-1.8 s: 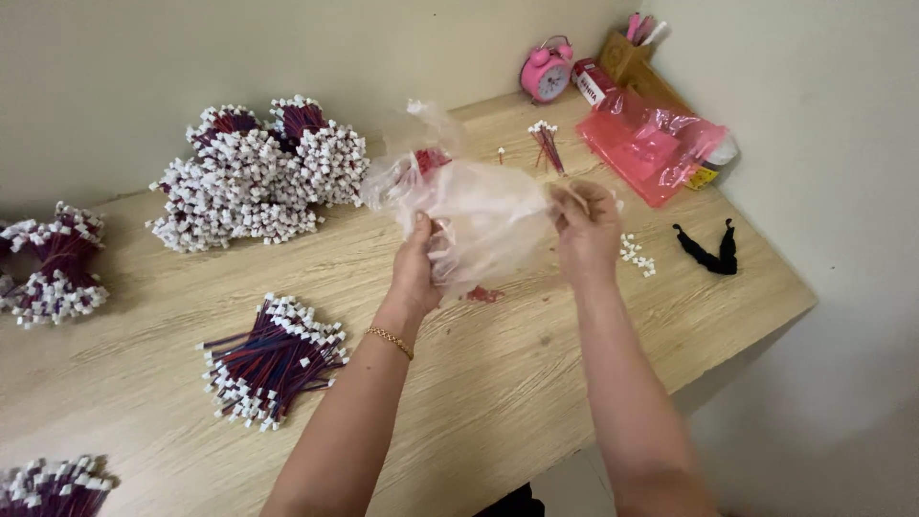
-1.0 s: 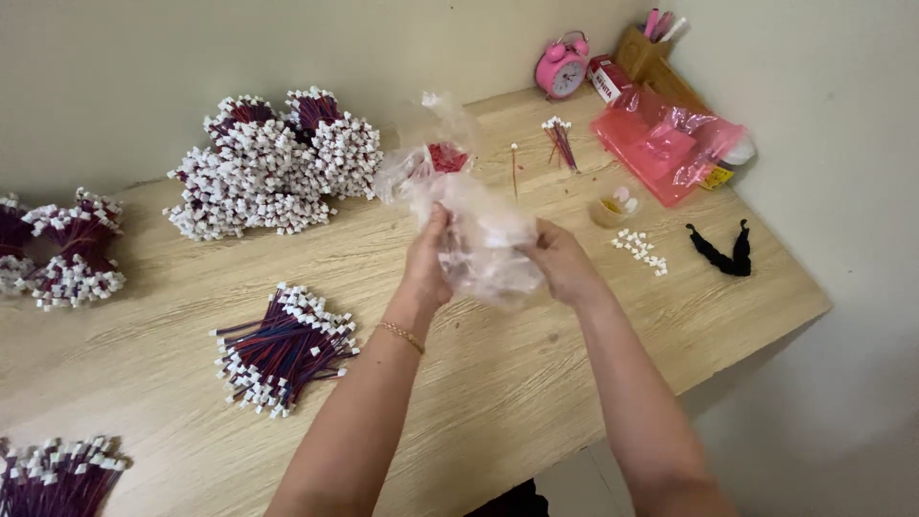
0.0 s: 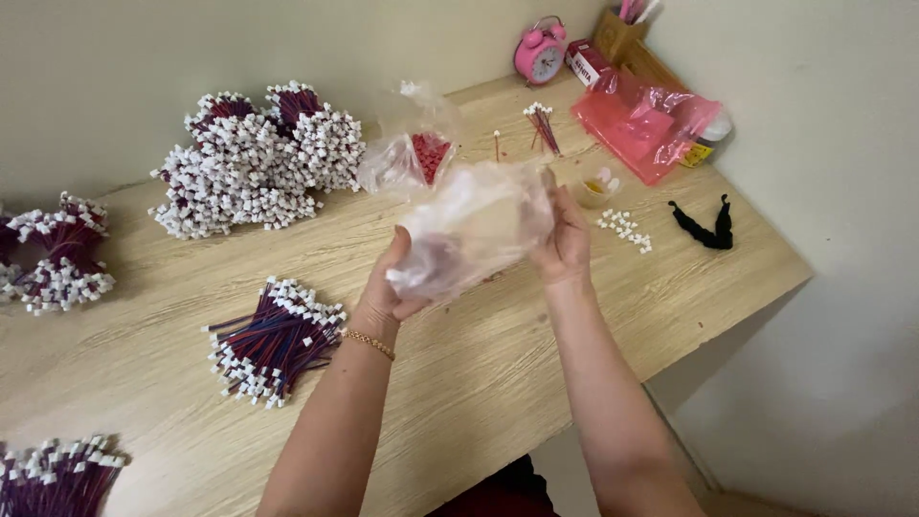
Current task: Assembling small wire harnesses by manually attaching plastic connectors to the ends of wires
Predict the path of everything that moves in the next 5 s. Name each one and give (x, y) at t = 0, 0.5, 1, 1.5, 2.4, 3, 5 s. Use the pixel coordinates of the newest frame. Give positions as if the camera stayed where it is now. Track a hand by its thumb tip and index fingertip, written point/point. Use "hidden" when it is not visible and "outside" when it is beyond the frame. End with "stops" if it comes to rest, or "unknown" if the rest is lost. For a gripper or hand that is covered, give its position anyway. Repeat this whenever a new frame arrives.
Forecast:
empty clear plastic bag: (474, 230) (482, 245) (471, 226) (446, 258) (414, 282) (145, 406) hidden
loose pile of small red plastic pieces: (480, 276) (480, 276) (480, 276) (480, 276) (480, 276) (480, 276) (451, 235)
left hand: (394, 232)/(437, 241) (418, 240)/(445, 215) (428, 243)/(430, 219) (405, 232)/(414, 226) (382, 266)/(378, 246) (297, 310)/(282, 283) (161, 452)/(146, 423)
right hand: (562, 187)/(545, 170) (570, 200)/(556, 182) (557, 189)/(542, 180) (486, 252)/(468, 244) (487, 248)/(479, 230) (658, 291)/(705, 298) (448, 262)/(487, 218)

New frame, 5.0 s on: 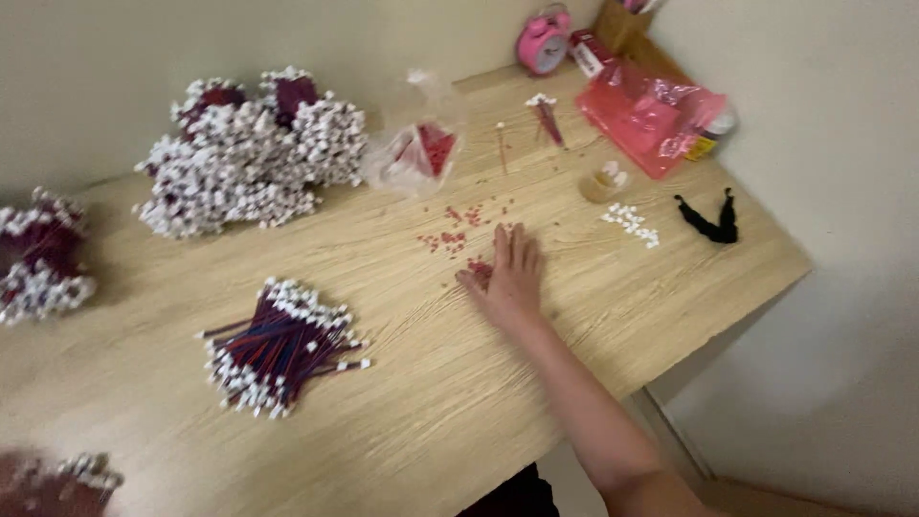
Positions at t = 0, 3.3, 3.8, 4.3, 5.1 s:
single red wire with white connector: (503, 148) (508, 173) (563, 128) stops
loose pile of small red plastic pieces: (464, 243) (476, 273) stops
right hand: (460, 271)/(502, 227) (503, 150)/(518, 156) (524, 141)/(517, 138) (511, 243)/(501, 228) (450, 243)/(460, 210)

